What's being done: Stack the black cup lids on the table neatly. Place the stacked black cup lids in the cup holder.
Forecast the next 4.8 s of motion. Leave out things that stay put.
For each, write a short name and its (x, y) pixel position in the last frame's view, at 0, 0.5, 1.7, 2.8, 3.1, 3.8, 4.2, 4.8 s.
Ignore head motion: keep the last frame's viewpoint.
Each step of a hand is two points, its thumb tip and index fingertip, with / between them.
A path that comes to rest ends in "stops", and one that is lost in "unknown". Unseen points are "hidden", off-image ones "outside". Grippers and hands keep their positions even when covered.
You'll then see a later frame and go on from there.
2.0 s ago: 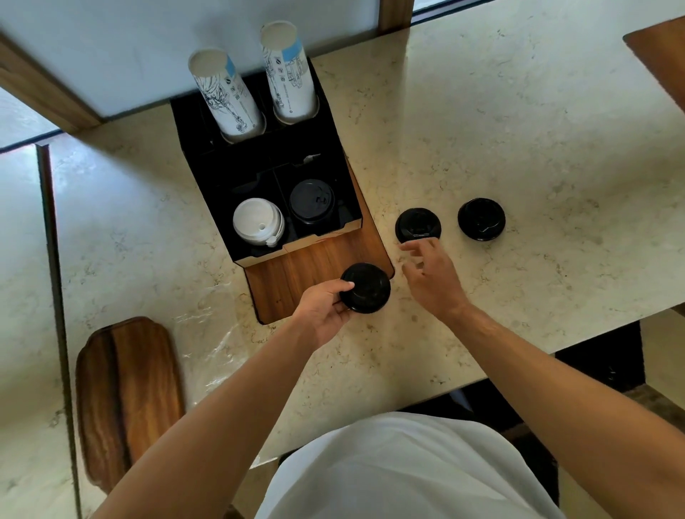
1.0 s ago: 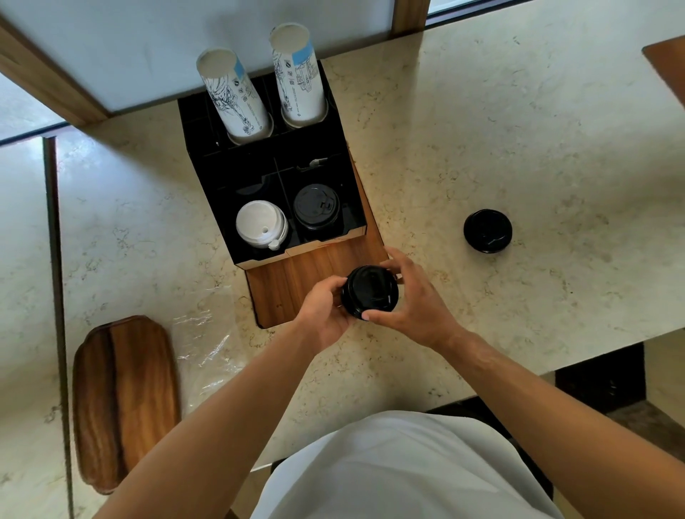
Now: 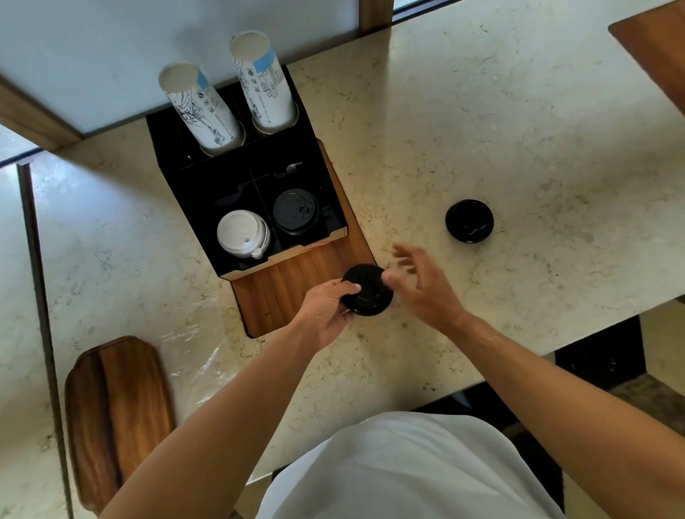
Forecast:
stack of black cup lids: (367, 290) (365, 288) (340, 332) (315, 296) (302, 255) (287, 201) stops
black cup lid: (469, 220) (465, 217) (340, 334) hidden hidden hidden hidden hidden
left hand: (362, 291)/(359, 283) (359, 287)/(355, 282) (340, 329)/(344, 315) (296, 303)/(294, 299) (278, 261)/(280, 261) (286, 220)/(281, 227) stops
right hand: (382, 277)/(393, 247) (443, 236)/(472, 201) (341, 360)/(333, 292) (326, 288)/(328, 279) (321, 242)/(320, 235) (296, 169)/(292, 169) (298, 172)/(293, 174) (297, 176)/(293, 175)

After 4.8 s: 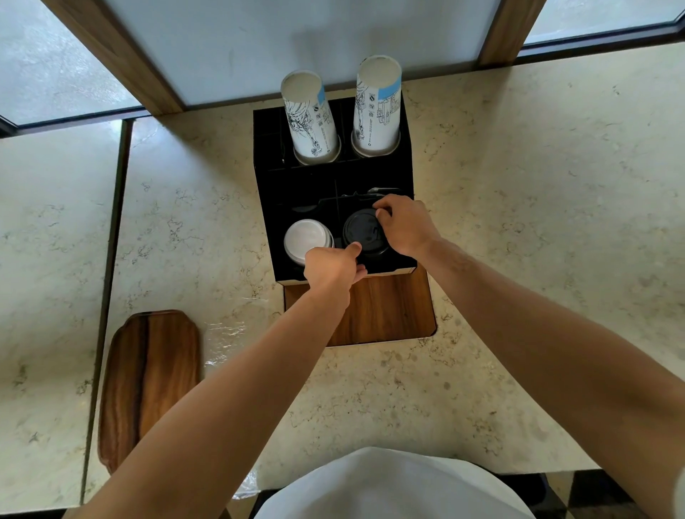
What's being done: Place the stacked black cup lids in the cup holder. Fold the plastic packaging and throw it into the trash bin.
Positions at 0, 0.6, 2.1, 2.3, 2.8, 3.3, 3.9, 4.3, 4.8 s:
clear plastic packaging: (228, 342) (228, 342) (228, 342) (228, 342) (228, 342) (228, 342) (258, 389) (276, 381) (296, 364)
left hand: (356, 245)/(349, 252) (351, 242)/(347, 246) (340, 254)/(331, 235) (335, 276)/(322, 248) (279, 335)/(263, 303) (207, 390)/(190, 371) (212, 409)/(222, 411) (238, 401)/(239, 402) (246, 402)/(256, 385)
right hand: (382, 206)/(377, 202) (391, 218)/(391, 228) (393, 241)/(400, 230) (381, 267)/(401, 226) (345, 331)/(367, 283) (277, 390)/(293, 362) (257, 402)/(269, 409) (283, 391)/(286, 401) (313, 386)/(301, 375)

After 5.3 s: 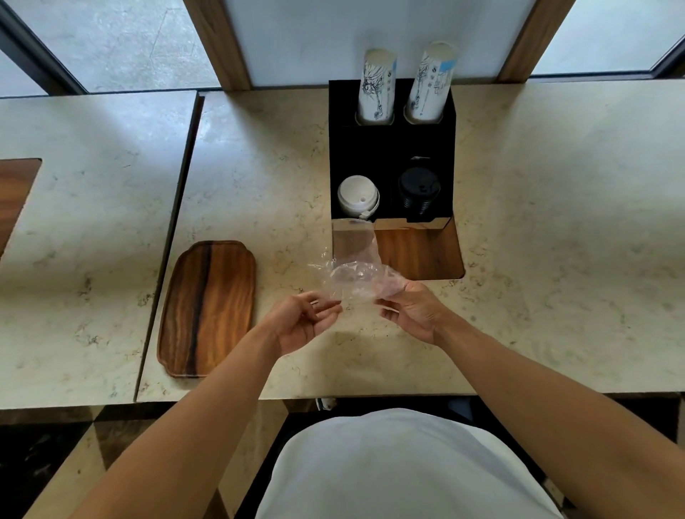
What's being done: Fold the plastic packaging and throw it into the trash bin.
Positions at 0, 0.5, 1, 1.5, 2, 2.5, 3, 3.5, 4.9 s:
clear plastic packaging: (355, 273) (358, 294) (365, 300) (362, 305) (357, 305) (364, 304) (363, 296) (366, 311) (368, 304)
left hand: (321, 320)/(331, 300) (348, 294)/(349, 292) (355, 289)/(357, 297) (342, 290)/(348, 293) (338, 294)/(346, 298) (352, 303)/(348, 312) (344, 295)/(350, 289) (333, 299)/(357, 299) (357, 300)/(359, 302)
right hand: (375, 294)/(371, 287) (373, 297)/(367, 300) (377, 290)/(371, 287) (376, 293)/(366, 286) (373, 289)/(369, 294) (383, 287)/(381, 287) (387, 298)/(376, 288) (398, 307)/(383, 301) (369, 297)/(372, 300)

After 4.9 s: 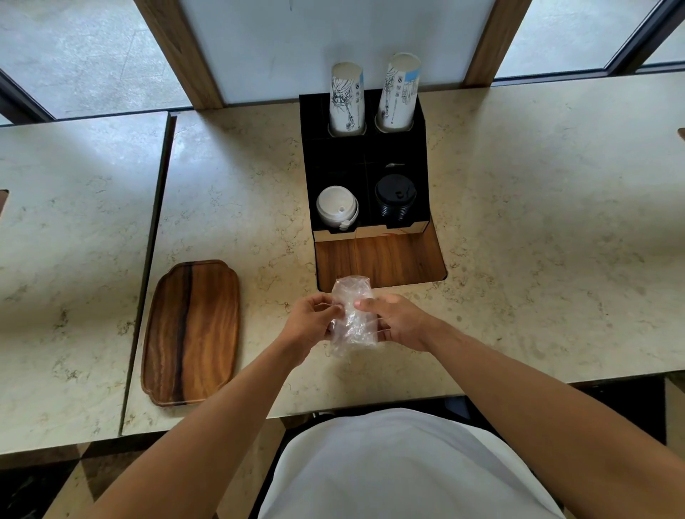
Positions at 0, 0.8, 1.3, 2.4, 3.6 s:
clear plastic packaging: (353, 314) (346, 314) (365, 348) (561, 474) (499, 427)
left hand: (342, 310)/(344, 312) (322, 326)/(339, 316) (358, 346)/(359, 336) (549, 466)/(549, 453) (489, 423)/(490, 410)
right hand: (354, 307)/(357, 309) (358, 317)/(346, 310) (381, 332)/(367, 330) (567, 484)/(559, 477) (501, 445)/(494, 445)

